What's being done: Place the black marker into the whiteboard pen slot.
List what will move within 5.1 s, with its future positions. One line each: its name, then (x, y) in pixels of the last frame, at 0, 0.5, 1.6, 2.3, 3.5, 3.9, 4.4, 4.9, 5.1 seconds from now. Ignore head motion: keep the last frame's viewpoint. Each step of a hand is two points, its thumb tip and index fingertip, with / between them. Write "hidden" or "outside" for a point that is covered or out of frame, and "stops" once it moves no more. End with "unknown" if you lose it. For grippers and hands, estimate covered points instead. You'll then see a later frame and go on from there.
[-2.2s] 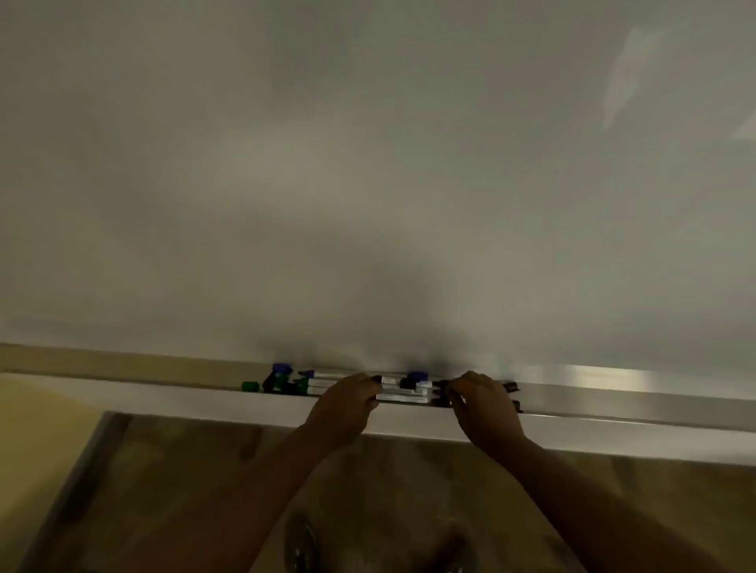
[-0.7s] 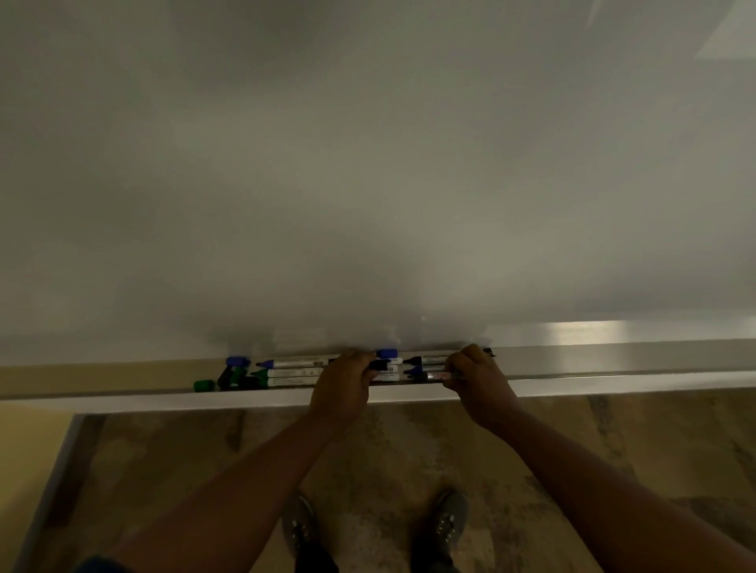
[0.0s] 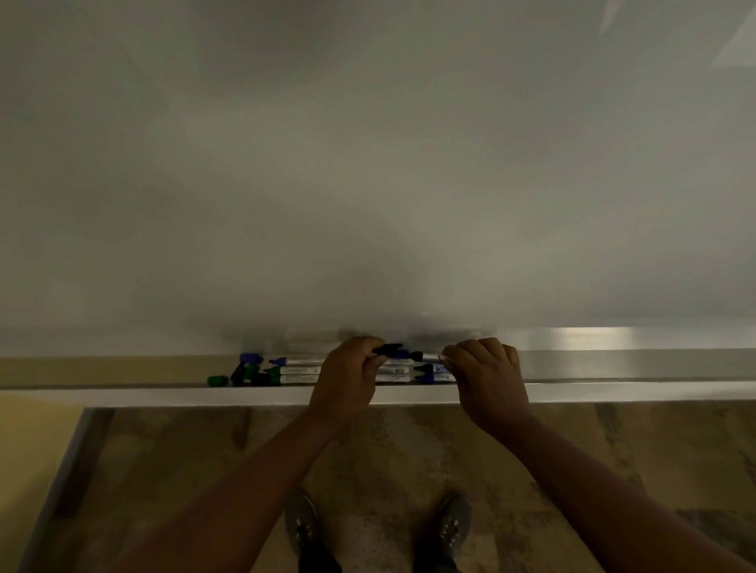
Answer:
black marker: (439, 357) (433, 357) (426, 368) (450, 386) (451, 361) stops
black marker cap: (389, 350) (396, 354) (399, 363) (422, 384) (424, 362) stops
blue marker: (446, 370) (446, 370) (446, 370) (446, 370) (446, 370) (455, 379) (451, 379) (457, 381) (458, 381)
left hand: (379, 353)/(384, 339) (382, 359)/(388, 346) (378, 340)/(389, 381) (412, 381)/(421, 373) (434, 380)/(432, 373) (437, 381)/(434, 374) (402, 360)/(402, 352) (417, 374)/(412, 347) (406, 381)/(406, 352)
right hand: (452, 369)/(447, 354) (445, 374)/(438, 357) (429, 373)/(430, 371) (464, 402)/(457, 385) (467, 381)/(461, 371) (457, 392)/(458, 377) (458, 390)/(458, 376) (463, 392)/(463, 380) (464, 392)/(464, 381)

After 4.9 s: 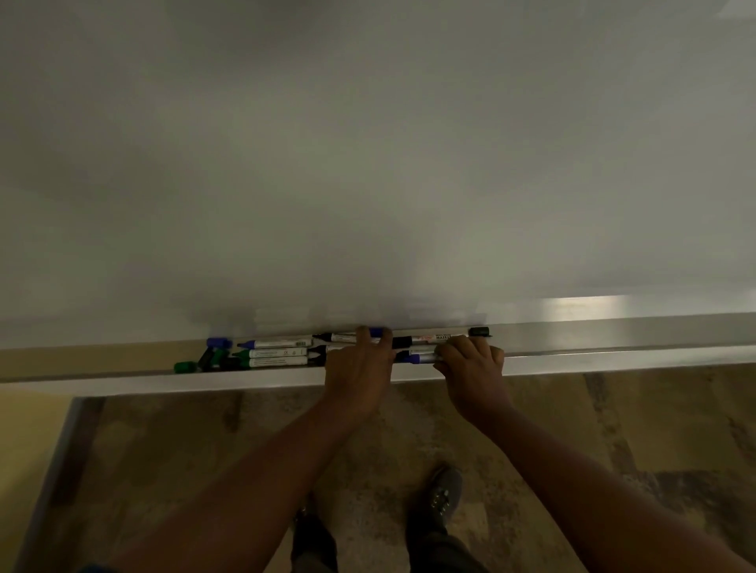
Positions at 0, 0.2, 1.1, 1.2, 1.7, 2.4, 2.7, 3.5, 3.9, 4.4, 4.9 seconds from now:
blue marker: (433, 358) (435, 358) (438, 358) (438, 357) (441, 355) (440, 355) (435, 355) (402, 358) (384, 353) (379, 359) (404, 368)
blue marker cap: (377, 332) (377, 332) (377, 332) (377, 332) (374, 337) (370, 344) (368, 347) (366, 352) (354, 352) (356, 357) (379, 367)
left hand: (390, 353)/(385, 325) (380, 360)/(380, 330) (367, 352)/(383, 323) (370, 358)/(385, 331) (361, 356)/(373, 349) (364, 350)/(372, 349) (364, 353)/(367, 340) (371, 361)/(351, 352) (339, 326)/(348, 359) (332, 327)/(347, 363) (377, 352)/(373, 373)
right hand: (439, 369)/(440, 357) (440, 369)/(440, 358) (445, 369)/(445, 357) (446, 369)/(445, 357) (447, 365)/(448, 354) (448, 363)/(450, 355) (441, 365)/(442, 355) (402, 367)/(404, 357) (387, 360)/(384, 343) (375, 363)/(379, 353) (407, 376)/(398, 357)

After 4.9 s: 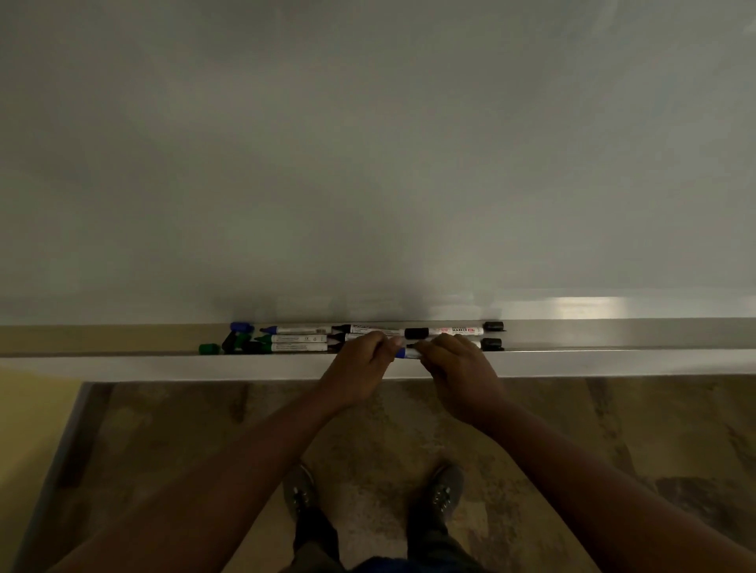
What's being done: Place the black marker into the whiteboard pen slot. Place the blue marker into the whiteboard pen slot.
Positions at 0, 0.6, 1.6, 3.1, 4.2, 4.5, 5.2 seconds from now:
blue marker: (425, 353) (463, 332) (464, 342) stops
blue marker cap: (400, 352) (435, 336) (430, 343) stops
black marker: (447, 341) (447, 341) (443, 344) (554, 358) (487, 347) (479, 344) (466, 357)
black marker cap: (491, 344) (491, 344) (491, 344) (506, 346) (460, 341) (449, 337) (437, 354)
left hand: (399, 338)/(393, 359) (415, 345)/(413, 343) (421, 346)/(413, 348) (501, 352)/(497, 346) (451, 322)/(457, 332) (433, 311)/(432, 353) (425, 338)/(429, 357)
right hand: (426, 363)/(417, 345) (471, 348)/(463, 331) (446, 355)/(446, 344) (546, 364)/(547, 357) (477, 352)/(478, 342) (465, 349)/(467, 337) (459, 364)/(455, 349)

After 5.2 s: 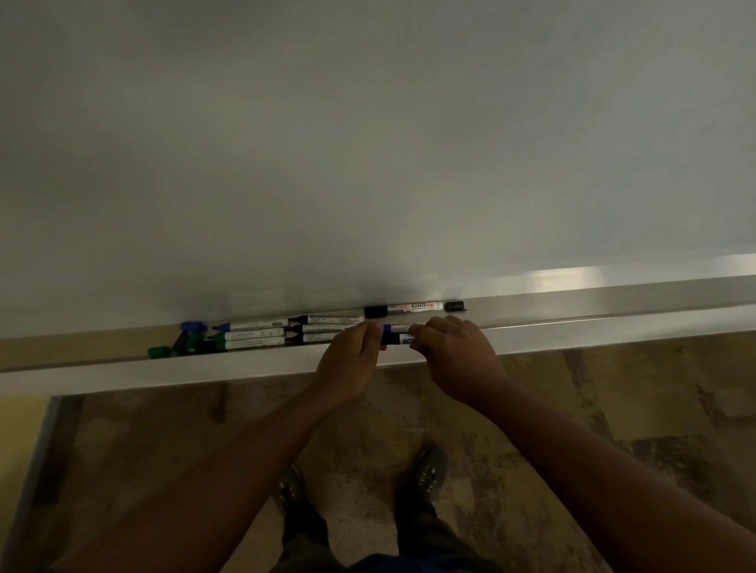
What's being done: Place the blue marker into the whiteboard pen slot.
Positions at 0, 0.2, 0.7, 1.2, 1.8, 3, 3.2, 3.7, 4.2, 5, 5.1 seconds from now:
black marker: (406, 308) (406, 308) (406, 308) (406, 308) (406, 308) (406, 308) (406, 308) (406, 308) (404, 306) (375, 307) (375, 307)
black marker cap: (376, 312) (376, 312) (376, 312) (376, 312) (376, 312) (376, 312) (376, 312) (376, 312) (388, 309) stops
blue marker: (406, 328) (406, 328) (406, 328) (406, 328) (406, 328) (406, 328) (406, 328) (406, 328) (403, 327) (376, 326) (376, 326)
black marker: (412, 339) (435, 319) (416, 318) (416, 315) (416, 315) (416, 315) (416, 315) (416, 315) (404, 318) (361, 317) (361, 317)
black marker cap: (391, 338) (411, 319) (392, 319) (392, 318) (392, 318) (392, 318) (392, 318) (392, 318) (392, 319) hidden hidden
black marker cap: (454, 306) (454, 306) (454, 306) (454, 306) (454, 306) (450, 307) (447, 308) (446, 309) (411, 314) (353, 322) (349, 321)
left hand: (378, 322)/(385, 342) (377, 342)/(377, 338) (380, 348)/(377, 329) (389, 343)/(373, 312) (397, 343)/(381, 305) (423, 356)/(411, 315) (421, 351)/(407, 316) (424, 343)/(408, 318) (390, 360)/(387, 333) (318, 364)/(329, 334) (313, 361)/(321, 335)
right hand: (415, 346)/(412, 332) (453, 334)/(437, 316) (438, 330)/(419, 315) (432, 337)/(418, 318) (431, 345)/(423, 315) (457, 312)/(449, 305) (452, 312)/(446, 306) (451, 314)/(444, 308) (423, 330)/(412, 322) (357, 325)/(348, 319) (354, 325)/(343, 318)

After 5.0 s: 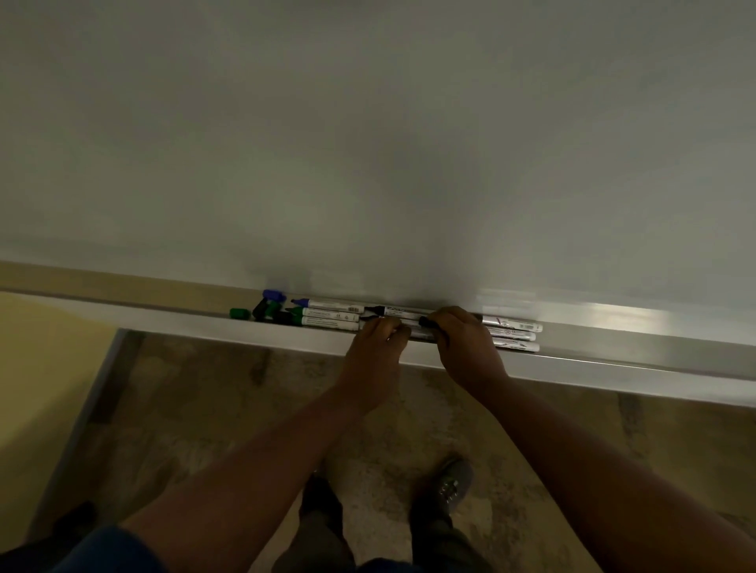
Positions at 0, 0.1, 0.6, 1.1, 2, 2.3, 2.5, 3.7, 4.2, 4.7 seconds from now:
black marker: (402, 313) (402, 313) (402, 313) (402, 313) (402, 313) (402, 313) (402, 313) (441, 318) (424, 311) (426, 323)
black marker cap: (428, 323) (424, 321) (410, 318) (404, 317) (410, 322) (403, 318) (393, 311) (389, 302) (393, 304) (400, 320)
left hand: (389, 358)/(404, 331) (384, 354)/(396, 330) (368, 339)/(376, 324) (344, 338)/(353, 321) (399, 325)/(397, 321) (396, 320)/(399, 313) (384, 314)/(389, 309) (377, 303)/(382, 288) (374, 277)/(377, 318) (388, 294)/(390, 330)
right hand: (437, 327)/(428, 319) (434, 327)/(423, 318) (423, 332)/(414, 322) (414, 333)/(412, 328) (424, 349)/(428, 334) (424, 349)/(429, 331) (432, 346)/(437, 334) (448, 326)/(449, 320) (423, 311)/(420, 304) (422, 326)/(430, 338)

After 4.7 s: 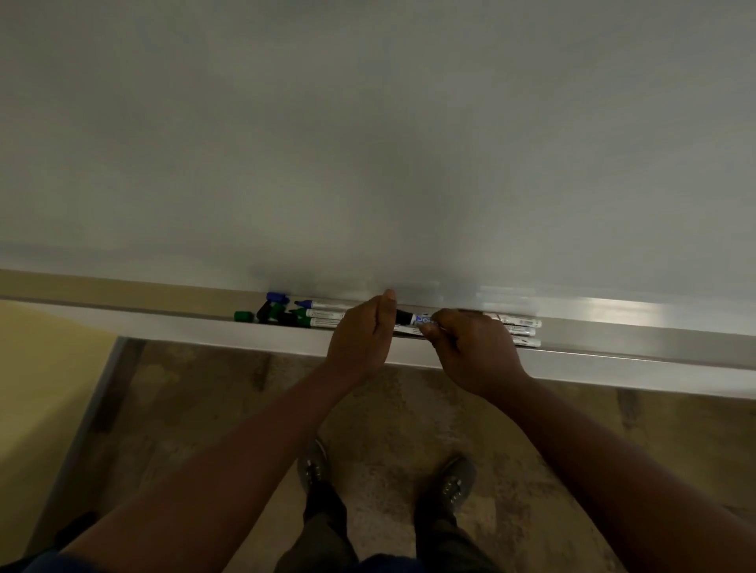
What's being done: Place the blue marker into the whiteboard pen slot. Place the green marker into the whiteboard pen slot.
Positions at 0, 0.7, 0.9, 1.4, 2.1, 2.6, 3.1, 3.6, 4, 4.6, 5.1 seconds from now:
black marker: (429, 321) (420, 311) stops
black marker cap: (404, 318) (392, 307) stops
black marker: (405, 313) (405, 313) (405, 313) (405, 313) (406, 319) (377, 315) (361, 313) (356, 302) (361, 297) (368, 296) (398, 333)
black marker cap: hidden hidden (264, 310) (264, 310) (264, 310) (264, 309) (263, 308) (294, 297) (334, 288) (360, 295) (383, 332)
left hand: (392, 293)/(394, 328) (386, 345)/(399, 325) (390, 343)/(404, 325) (385, 338)/(395, 326) (335, 328)/(337, 313) (258, 323)/(265, 303) (260, 311)/(262, 301) (301, 301)/(302, 283) (330, 293)/(338, 275) (343, 270)/(350, 318) (370, 308)/(372, 351)
right hand: (426, 323)/(434, 335) (443, 320)/(434, 310) (439, 319)/(429, 309) (412, 347)/(420, 329) (413, 334)/(425, 328) (398, 329)/(404, 322) (391, 325)/(398, 321) (388, 314)/(390, 313) (402, 310)/(395, 292) (401, 306)/(396, 291) (417, 340)/(411, 329)

